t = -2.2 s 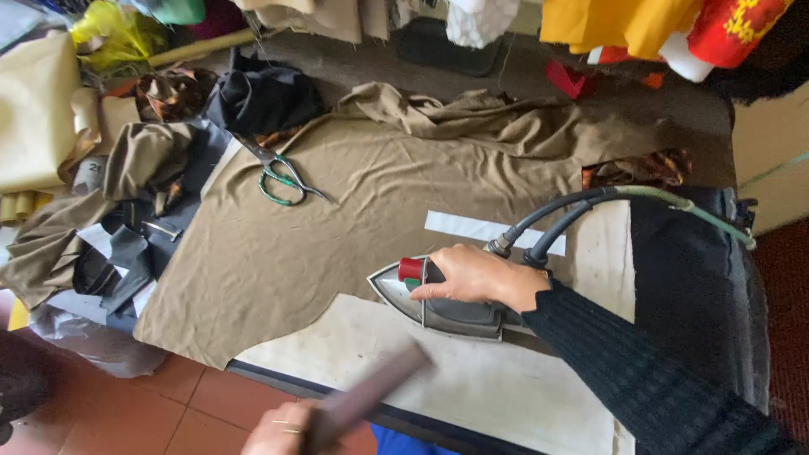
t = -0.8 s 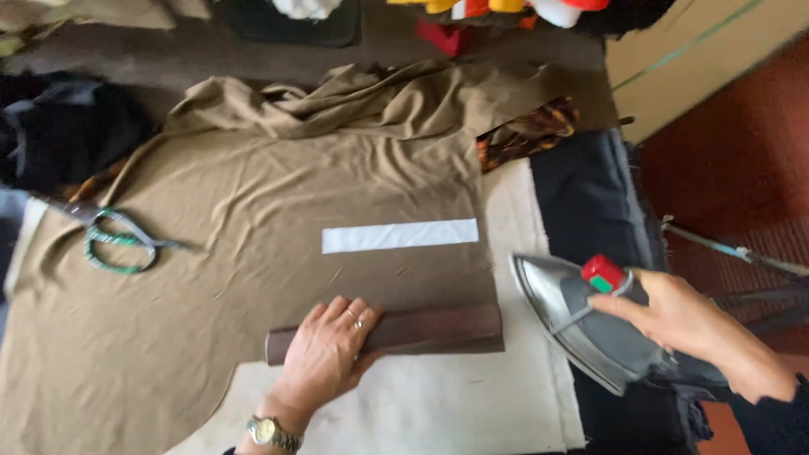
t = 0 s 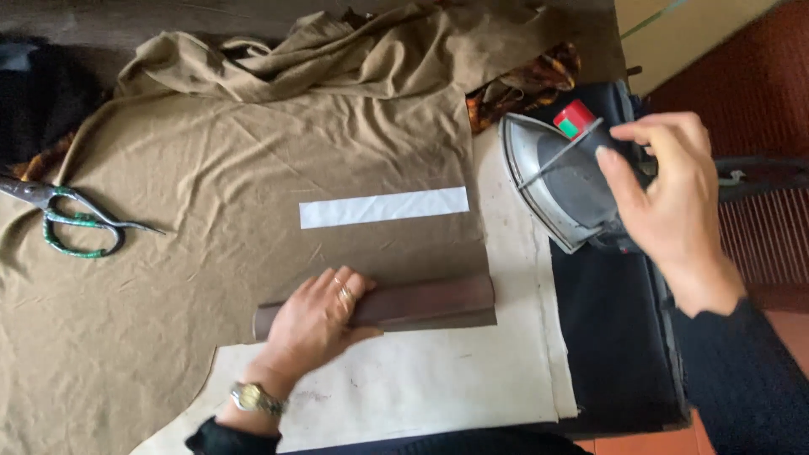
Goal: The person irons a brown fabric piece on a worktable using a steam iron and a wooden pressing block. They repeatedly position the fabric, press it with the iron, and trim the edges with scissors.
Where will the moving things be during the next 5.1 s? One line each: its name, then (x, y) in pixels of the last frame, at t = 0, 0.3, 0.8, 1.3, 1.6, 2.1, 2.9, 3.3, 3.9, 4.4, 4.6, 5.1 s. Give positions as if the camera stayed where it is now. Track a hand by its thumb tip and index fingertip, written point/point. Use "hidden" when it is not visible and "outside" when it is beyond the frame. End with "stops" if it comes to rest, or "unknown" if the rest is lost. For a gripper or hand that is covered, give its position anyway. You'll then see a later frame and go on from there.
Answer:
steam iron with red knob: (588, 181) (588, 181) (588, 181) (588, 186) (585, 188) (583, 192) stops
wooden pressing block: (374, 308) (373, 294) (374, 279) (391, 307) (390, 305) (389, 286) (397, 315) (391, 279) (403, 310) (402, 304) (401, 317) (397, 288)
left hand: (385, 329)/(367, 289) (382, 314)/(372, 264) (381, 300)/(374, 256) (398, 324)/(389, 284) (397, 325)/(388, 283) (399, 297)/(392, 261) (413, 335)/(390, 294) (399, 299)/(392, 254) (408, 335)/(406, 274) (405, 320)/(405, 280) (410, 336)/(406, 283) (406, 306)/(405, 264)
right hand: (606, 151)/(618, 136) (678, 231)/(677, 226) (670, 214)/(679, 191) (592, 167)/(610, 125) (592, 167)/(608, 127) (590, 172)/(604, 129) stops

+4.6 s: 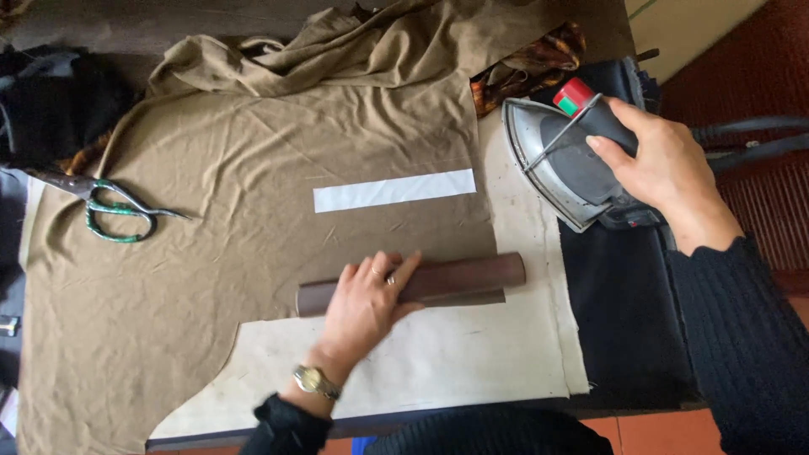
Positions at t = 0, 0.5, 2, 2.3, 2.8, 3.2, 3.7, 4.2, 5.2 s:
wooden pressing block: (411, 284) (407, 257) (189, 287) (172, 296) stops
left hand: (421, 304)/(416, 252) (416, 276)/(415, 234) (218, 296)/(175, 263) (246, 295)/(247, 275) (471, 309)/(463, 290) (470, 290)/(459, 287) (468, 305)/(455, 287) (452, 281)/(451, 281) (439, 298)/(436, 275)
right hand: (596, 141)/(611, 99) (595, 140)/(612, 97) (537, 274)/(535, 263) (503, 304)/(503, 299) (499, 286)/(499, 284) (490, 303)/(494, 282) (493, 285)/(495, 282) (491, 282)/(496, 278) (512, 305)/(489, 291)

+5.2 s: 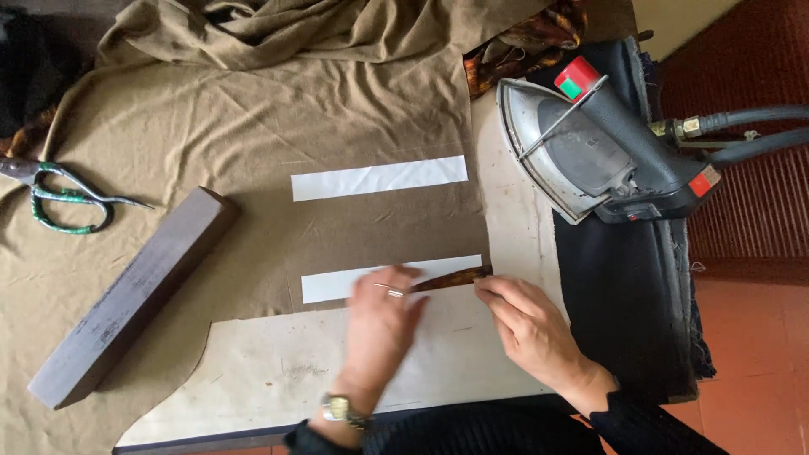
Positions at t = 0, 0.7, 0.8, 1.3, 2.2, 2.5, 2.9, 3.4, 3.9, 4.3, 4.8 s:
steam iron with red knob: (595, 152) (595, 152) (595, 152) (595, 152) (595, 152) (595, 152) (597, 188) (589, 308) (576, 310) (569, 301) (563, 300)
left hand: (425, 296)/(421, 272) (385, 285)/(379, 282) (382, 295)/(395, 284) (439, 336)/(424, 286) (469, 323)/(467, 275) (461, 319)/(464, 277) (442, 324)/(464, 277) (443, 320)/(466, 277) (446, 320)/(466, 277) (447, 319)/(468, 276) (430, 334)/(439, 291)
right hand: (501, 304)/(478, 290) (482, 307)/(458, 285) (484, 308)/(459, 282) (484, 305)/(460, 280) (492, 288)/(470, 267) (609, 129)/(622, 104) (586, 156)/(646, 211) (580, 346)/(630, 324) (568, 357)/(618, 325) (557, 345)/(610, 315) (552, 345)/(607, 315)

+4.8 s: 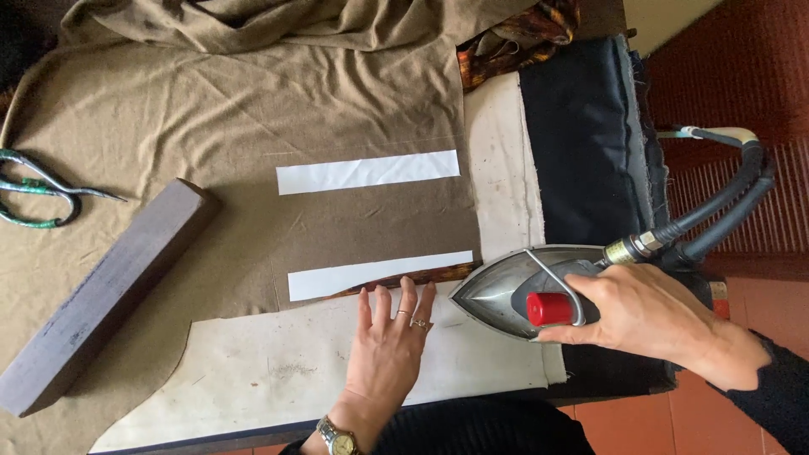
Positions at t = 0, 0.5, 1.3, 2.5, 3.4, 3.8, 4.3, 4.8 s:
steam iron with red knob: (552, 294) (532, 299) (499, 304) (450, 311) (424, 316) (413, 314) (410, 318) (380, 318)
left hand: (420, 329)/(429, 286) (398, 317)/(423, 279) (392, 278)/(385, 280) (340, 280)/(338, 286) (314, 288)/(310, 294) (297, 300)/(284, 287) (290, 295)/(284, 303) (292, 292)/(272, 294)
right hand: (541, 339)/(595, 309) (518, 340)/(572, 311) (485, 348)/(543, 316) (426, 357)/(480, 317) (400, 357)/(461, 321) (384, 357)/(444, 318) (388, 353)/(439, 317) (353, 356)/(406, 317)

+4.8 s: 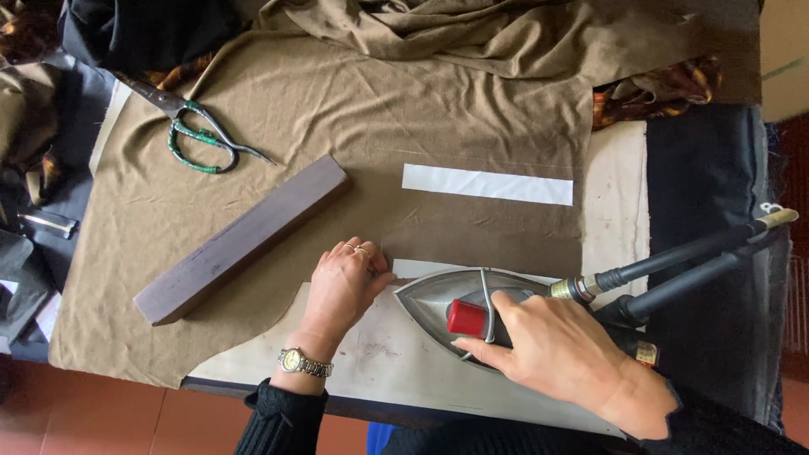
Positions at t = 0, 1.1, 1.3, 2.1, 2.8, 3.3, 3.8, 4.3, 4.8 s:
steam iron with red knob: (489, 317) (489, 316) (480, 313) (476, 310) (456, 302) (486, 323) (542, 341) (624, 356) (690, 365)
wooden pressing block: (241, 239) (241, 239) (241, 239) (246, 240) (267, 266) (253, 320) (305, 286) (358, 288) (423, 298)
left hand: (394, 277)/(377, 274) (382, 281)/(374, 282) (381, 277)/(371, 275) (281, 251)/(247, 204) (301, 272)/(273, 243) (302, 351)/(284, 293) (339, 317)/(343, 265) (396, 312)/(395, 270) (464, 326)/(460, 278)
right hand: (458, 346)/(512, 322) (463, 343)/(522, 325) (451, 340)/(506, 318) (444, 334)/(500, 321) (418, 322)/(478, 317) (449, 337)/(511, 335) (527, 347)/(559, 339) (622, 356)/(635, 349) (690, 346)/(747, 387)

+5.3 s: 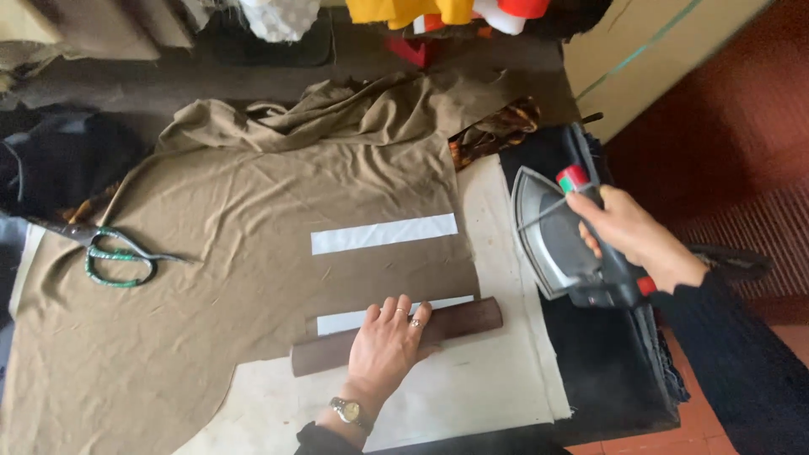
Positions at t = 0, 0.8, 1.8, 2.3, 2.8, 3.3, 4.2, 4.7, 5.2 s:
steam iron with red knob: (579, 238) (571, 223) stops
wooden pressing block: (397, 336) (131, 382) (152, 348) stops
left hand: (437, 348)/(420, 308) (184, 362)/(140, 334) (371, 302)/(373, 298) (350, 284)/(346, 288) (351, 288)/(346, 290) (349, 297)/(369, 289) (381, 323)/(380, 295) (382, 318)/(382, 283) (385, 320)/(386, 283)
right hand: (570, 195)/(578, 214) (484, 333)/(478, 327) (455, 287)/(442, 284) (454, 272)/(460, 278) (459, 276)/(479, 278) (448, 266)/(450, 256) (444, 308)/(448, 269) (441, 311)/(443, 270) (437, 313)/(440, 270)

